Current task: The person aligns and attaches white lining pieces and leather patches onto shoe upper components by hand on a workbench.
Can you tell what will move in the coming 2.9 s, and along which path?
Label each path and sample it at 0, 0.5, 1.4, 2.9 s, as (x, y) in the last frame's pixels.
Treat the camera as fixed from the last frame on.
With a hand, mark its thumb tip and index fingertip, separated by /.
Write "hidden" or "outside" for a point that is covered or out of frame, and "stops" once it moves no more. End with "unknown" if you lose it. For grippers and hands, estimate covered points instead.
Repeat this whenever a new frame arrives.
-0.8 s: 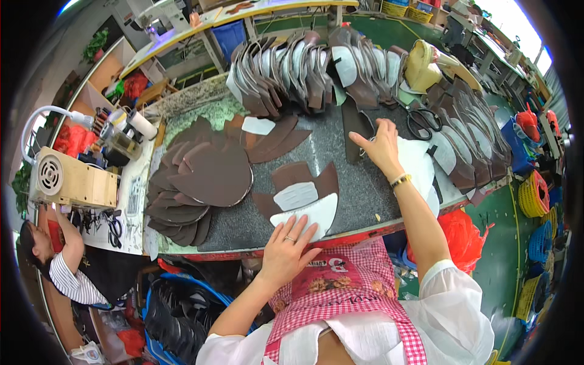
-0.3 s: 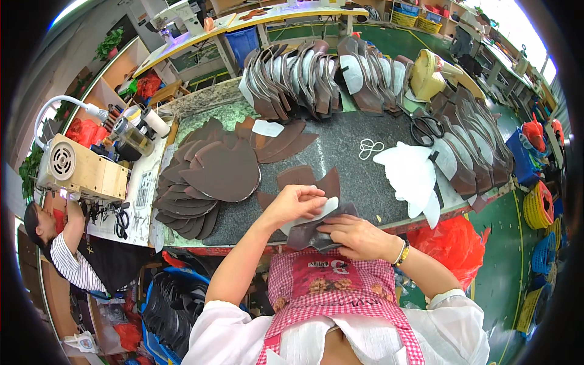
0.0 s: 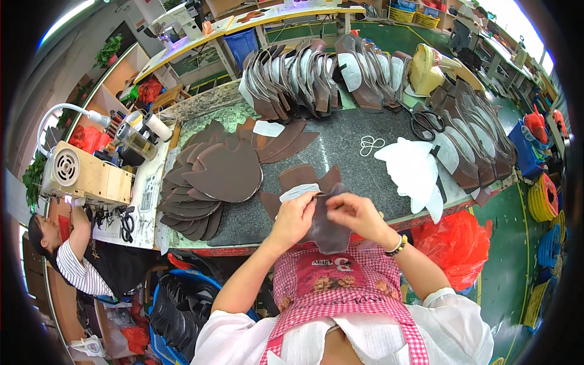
dark brown thin fabric shoe piece: (329, 222) (339, 225) (357, 224) (309, 216)
left hand: (321, 205)/(322, 195) (319, 215)/(324, 212) (352, 243)/(355, 232) (275, 209)/(271, 210)
right hand: (330, 224)/(328, 212) (327, 217)/(325, 219) (381, 206)/(350, 216) (342, 192)/(351, 195)

